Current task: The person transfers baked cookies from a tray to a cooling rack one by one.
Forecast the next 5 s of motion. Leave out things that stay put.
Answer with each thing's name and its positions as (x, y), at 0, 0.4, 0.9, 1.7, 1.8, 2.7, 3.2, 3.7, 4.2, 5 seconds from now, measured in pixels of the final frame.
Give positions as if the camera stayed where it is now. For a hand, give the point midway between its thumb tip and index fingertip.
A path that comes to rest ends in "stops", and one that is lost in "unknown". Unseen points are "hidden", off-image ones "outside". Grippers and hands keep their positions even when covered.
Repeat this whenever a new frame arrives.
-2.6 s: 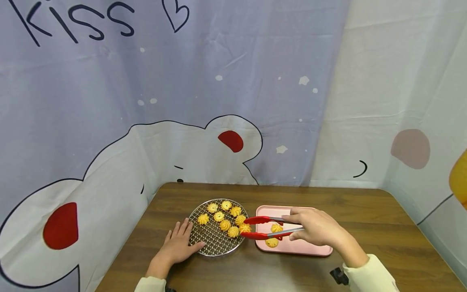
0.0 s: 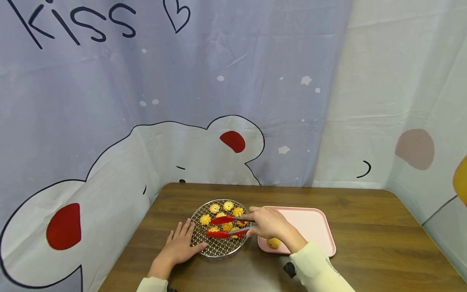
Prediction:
red-tipped metal tongs: (236, 226) (240, 227) (255, 223) (284, 223) (286, 223) (304, 230) (306, 230) (306, 229) (305, 230) (298, 227)
right hand: (241, 225) (246, 225) (263, 223) (290, 225) (293, 226) (312, 233) (312, 233) (312, 232) (313, 233) (305, 230)

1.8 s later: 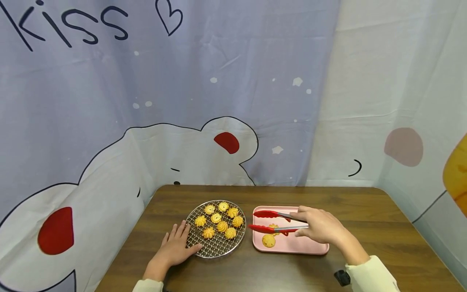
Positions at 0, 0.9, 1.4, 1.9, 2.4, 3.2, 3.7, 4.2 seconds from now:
red-tipped metal tongs: (280, 222) (298, 228) (299, 228) (299, 227) (299, 228) (291, 226) (278, 226) (260, 228)
golden swirl cookie: (274, 228) (274, 228) (274, 228) (275, 228) (275, 227) (266, 226) (252, 227) (235, 231)
right hand: (287, 224) (305, 231) (306, 231) (306, 230) (306, 231) (298, 228) (284, 227) (269, 227)

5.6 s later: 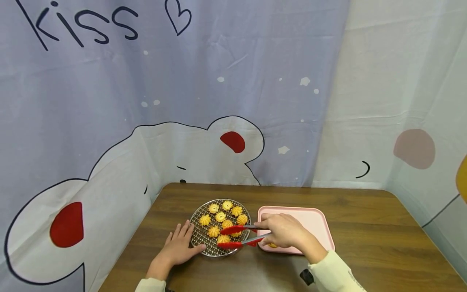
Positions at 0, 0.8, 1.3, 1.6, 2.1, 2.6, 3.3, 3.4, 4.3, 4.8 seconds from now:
red-tipped metal tongs: (247, 236) (247, 236) (262, 229) (270, 229) (287, 229) (296, 235) (297, 238) (297, 238) (289, 234) (274, 228)
round golden cookie: (274, 245) (274, 245) (274, 245) (274, 245) (274, 245) (274, 245) (273, 241) (273, 240) (265, 235) (250, 230)
right hand: (254, 234) (255, 234) (270, 230) (279, 230) (296, 231) (303, 237) (305, 240) (304, 240) (298, 235) (284, 227)

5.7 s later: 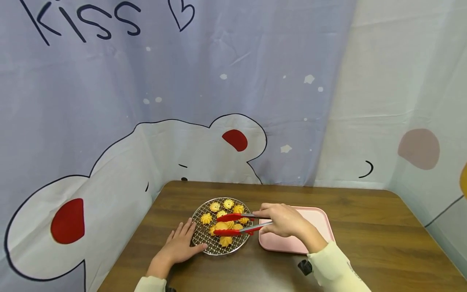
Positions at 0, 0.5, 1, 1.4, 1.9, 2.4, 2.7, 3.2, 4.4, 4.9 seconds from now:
red-tipped metal tongs: (244, 225) (231, 226) (225, 227) (224, 228) (223, 229) (229, 227) (243, 224) (264, 221) (324, 222) (348, 222)
round golden cookie: (221, 228) (208, 229) (203, 232) (202, 233) stops
right hand: (252, 223) (241, 224) (234, 226) (232, 227) (232, 228) (238, 226) (252, 224) (273, 222) (331, 227) (355, 228)

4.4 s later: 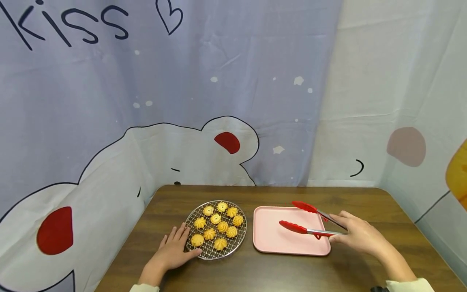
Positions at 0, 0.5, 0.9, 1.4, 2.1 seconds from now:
red-tipped metal tongs: (317, 222) (340, 221) (357, 218) (365, 222) (365, 223)
right hand: (323, 226) (347, 226) (363, 223) (369, 229) (369, 236)

